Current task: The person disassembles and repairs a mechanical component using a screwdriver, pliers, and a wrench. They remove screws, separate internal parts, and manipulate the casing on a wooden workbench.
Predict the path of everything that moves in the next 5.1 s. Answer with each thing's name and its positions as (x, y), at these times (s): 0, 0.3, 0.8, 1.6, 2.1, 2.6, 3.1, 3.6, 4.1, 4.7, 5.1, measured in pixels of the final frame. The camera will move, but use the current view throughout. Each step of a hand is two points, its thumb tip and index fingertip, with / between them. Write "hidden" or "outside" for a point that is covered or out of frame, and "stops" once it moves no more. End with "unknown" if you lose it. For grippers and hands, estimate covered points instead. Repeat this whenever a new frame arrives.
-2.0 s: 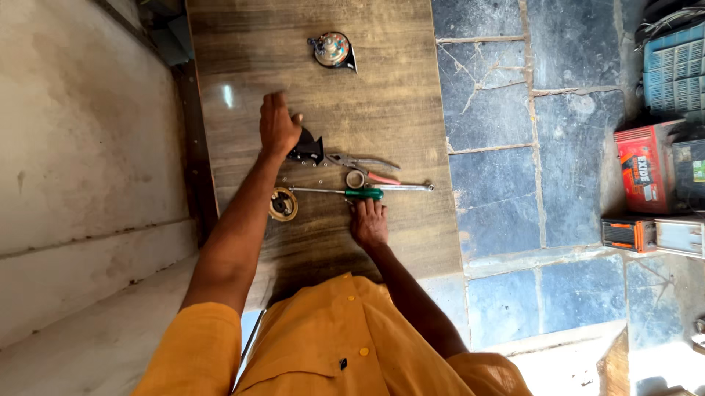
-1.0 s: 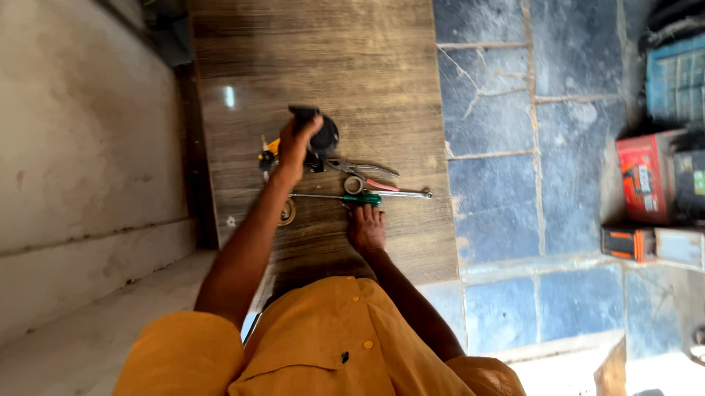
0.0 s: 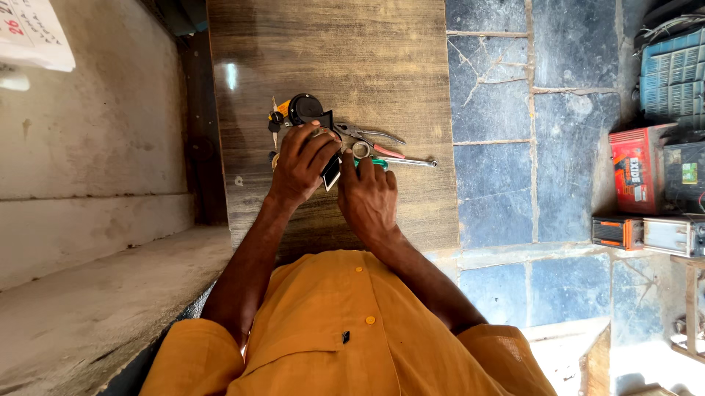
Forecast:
black horn with metal back and white-rimmed mouth: (327, 163) (335, 164) (342, 165) (340, 173) (340, 169) (343, 174) (339, 173) (307, 147) (283, 145) stops
green-handled screwdriver: (350, 162) (350, 162) (350, 162) (350, 162) (350, 162) (350, 162) (350, 162) (348, 166) (344, 170) (336, 172) (321, 172)
small open-ended steel wrench: hidden (385, 177) (397, 155) (386, 151) (373, 208) (397, 188) (371, 211) (300, 113) (264, 111) (256, 106) (263, 107)
left hand: (330, 155)/(337, 141) (351, 164)/(346, 148) (360, 166)/(346, 150) (359, 171)/(343, 154) (356, 165)/(338, 157) (359, 175)/(346, 162) (358, 169)/(342, 158) (332, 149)/(314, 136) (297, 137)/(281, 132) (292, 133)/(275, 128) (299, 136)/(281, 131)
right hand: (345, 172)/(348, 153) (363, 168)/(361, 159) (411, 150)/(383, 150) (413, 143)/(380, 151) (350, 197)/(355, 177) (390, 179)/(367, 168) (353, 199)/(353, 176) (356, 159)/(362, 148) (361, 185)/(367, 173) (349, 191)/(348, 176) (333, 188)/(327, 170)

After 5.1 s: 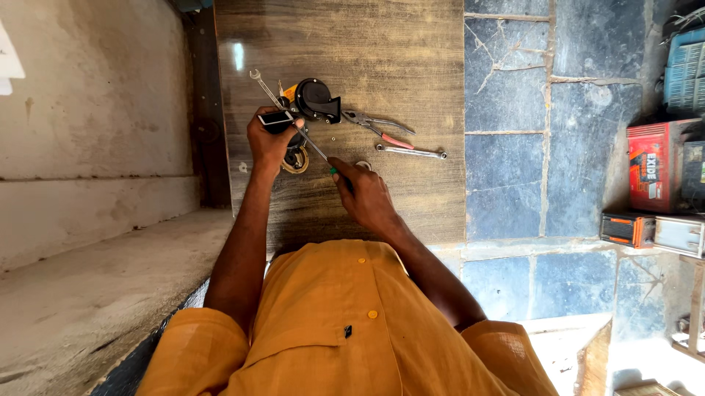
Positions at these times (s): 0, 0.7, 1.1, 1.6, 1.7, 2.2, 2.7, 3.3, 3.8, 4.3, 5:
black horn with metal back and white-rimmed mouth: (284, 128) (288, 126) (296, 122) (301, 128) (307, 131) (323, 142) (324, 142) (327, 143) (328, 143) (324, 137) (329, 148)
green-handled screwdriver: (325, 160) (334, 163) (343, 170) (345, 171) (348, 167) (366, 162) (364, 163) (364, 158) (364, 152) (369, 149) (384, 160)
small open-ended steel wrench: (267, 90) (287, 94) (296, 97) (306, 100) (312, 104) (337, 74) stops
left hand: (302, 122)/(284, 116) (306, 123)/(287, 117) (310, 127)/(295, 114) (313, 134)/(301, 118) (319, 136)/(308, 125) (340, 147)/(324, 131) (342, 146)/(329, 133) (343, 147)/(331, 133) (344, 144)/(332, 132) (336, 136)/(312, 117) (328, 168)/(330, 127)
right hand: (336, 177)/(331, 158) (346, 178)/(341, 158) (346, 188)/(339, 170) (354, 180)/(348, 169) (356, 185)/(353, 167) (391, 170)/(393, 166) (381, 175)/(390, 156) (380, 166)/(388, 150) (380, 164)/(386, 146) (384, 161)/(388, 153) (401, 172)/(406, 164)

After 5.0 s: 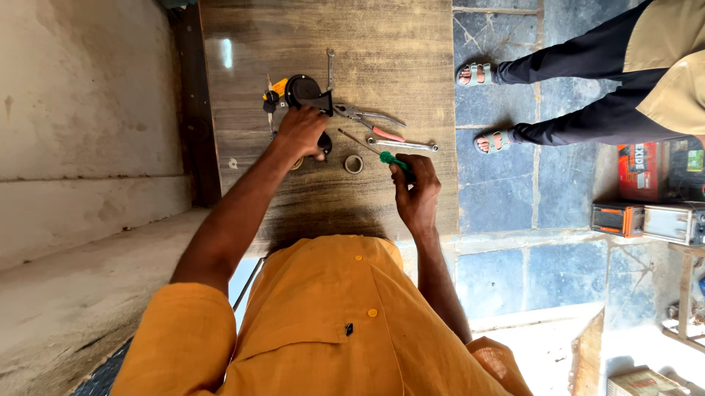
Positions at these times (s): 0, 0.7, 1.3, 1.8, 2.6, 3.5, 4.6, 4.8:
black horn with metal back and white-rimmed mouth: (321, 143) (323, 145) (319, 141) (324, 145) (322, 131) (330, 131) (331, 126) (328, 124)
green-handled screwdriver: (376, 152) (371, 156) (357, 159) (356, 164) (360, 169) (358, 161) (329, 54) (333, 61)
left hand: (320, 163)/(321, 122) (328, 161)/(315, 111) (331, 138)/(327, 123) (332, 140)/(329, 127) (331, 136)/(322, 118) (337, 139)/(329, 123) (344, 131)/(336, 113) (340, 131)/(333, 113)
right hand: (393, 164)/(397, 156) (386, 173)/(390, 161) (370, 181)/(374, 168) (370, 183)/(374, 173) (362, 194)/(364, 170) (364, 188)/(366, 167) (337, 72)/(341, 57) (339, 86)/(350, 66)

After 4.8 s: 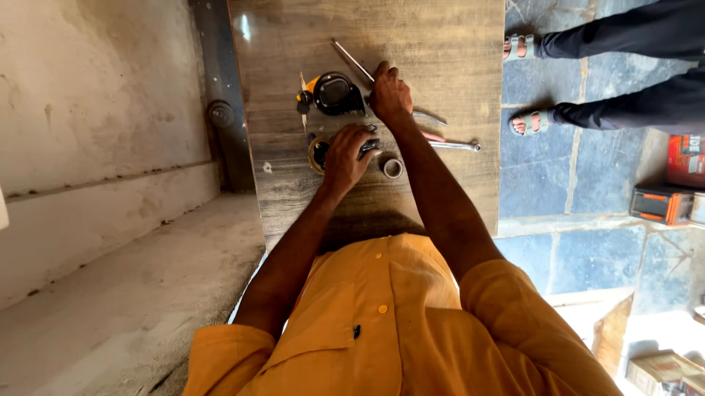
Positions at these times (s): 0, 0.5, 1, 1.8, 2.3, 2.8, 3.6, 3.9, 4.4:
green-handled screwdriver: (367, 74) (394, 116) (388, 118) (397, 187) (395, 181) (397, 179) (408, 188) stops
small open-ended steel wrench: (369, 89) (388, 134) (380, 134) (368, 119) (368, 118) (373, 120) (367, 109) (379, 120) (379, 120)
right hand: (373, 99)/(385, 77) (386, 143)/(388, 138) (383, 141)/(386, 135) (403, 204)/(403, 187) (402, 211)/(399, 186) (410, 208)/(406, 182) (419, 206)/(432, 198) (428, 199)/(432, 197) (419, 209)/(423, 195)

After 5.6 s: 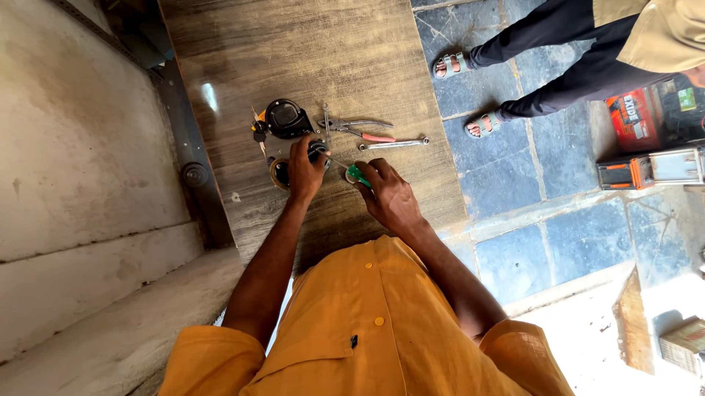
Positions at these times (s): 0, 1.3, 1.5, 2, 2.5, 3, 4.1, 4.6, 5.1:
green-handled screwdriver: (347, 168) (352, 176) (353, 176) (355, 185) (359, 183) (355, 183) (358, 182) (362, 163) (353, 164)
right hand: (358, 184)/(358, 166) (365, 191)/(362, 177) (365, 191)/(362, 180) (360, 196)/(356, 180) (361, 190)/(357, 173) (362, 190)/(360, 175) (370, 186)/(360, 178) (383, 168)/(388, 160) (369, 178)/(366, 169)

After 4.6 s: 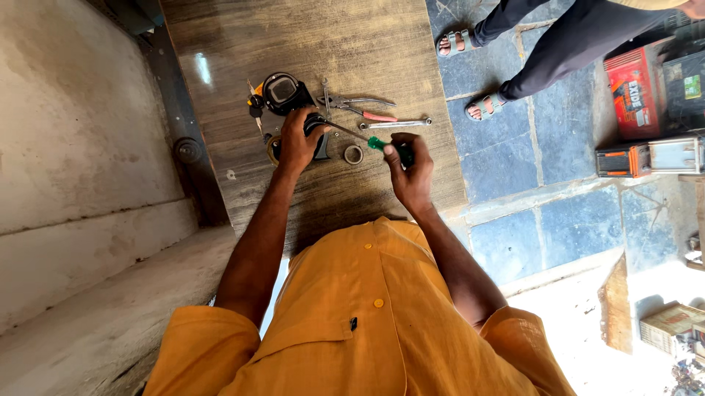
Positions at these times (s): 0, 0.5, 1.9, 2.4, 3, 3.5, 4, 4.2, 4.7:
black horn with metal back and white-rimmed mouth: (315, 132) (314, 136) (316, 140) (317, 142) (312, 117) (313, 127) (321, 119) (322, 122) (324, 128)
green-handled screwdriver: (366, 140) (357, 140) (357, 130) (359, 134) (376, 131) (363, 65) (315, 46) (318, 47) (341, 53)
small open-ended steel wrench: (326, 98) (326, 98) (326, 98) (326, 98) (326, 98) (326, 98) (326, 98) outside hidden
left hand: (329, 127)/(316, 111) (329, 129)/(316, 114) (333, 139)/(317, 120) (334, 138)/(318, 121) (318, 124)/(301, 99) (318, 133)/(302, 113) (327, 133)/(314, 114) (329, 137)/(315, 115) (330, 142)/(319, 111)
right hand: (387, 145)/(393, 138) (373, 156)/(370, 145) (370, 137)/(374, 128) (371, 138)/(376, 126) (399, 138)/(394, 128) (349, 87)/(356, 97) (336, 55)/(321, 45) (340, 57)/(333, 40) (339, 77)/(340, 76)

